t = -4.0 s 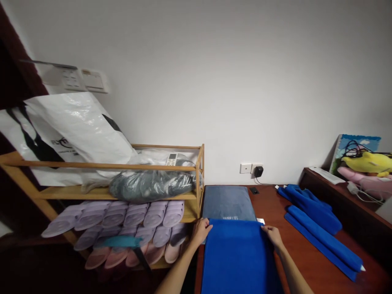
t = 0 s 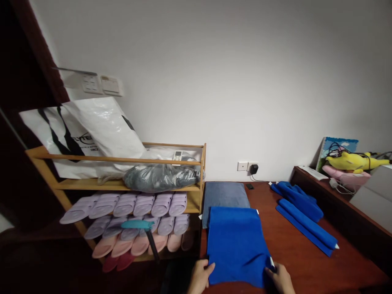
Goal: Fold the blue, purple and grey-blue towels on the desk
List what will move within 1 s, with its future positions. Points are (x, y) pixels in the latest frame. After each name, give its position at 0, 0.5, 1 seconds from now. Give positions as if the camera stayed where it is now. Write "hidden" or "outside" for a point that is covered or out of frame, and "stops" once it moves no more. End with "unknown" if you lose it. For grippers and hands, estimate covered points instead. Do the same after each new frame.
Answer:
blue towel: (238, 243) (237, 248) (237, 253)

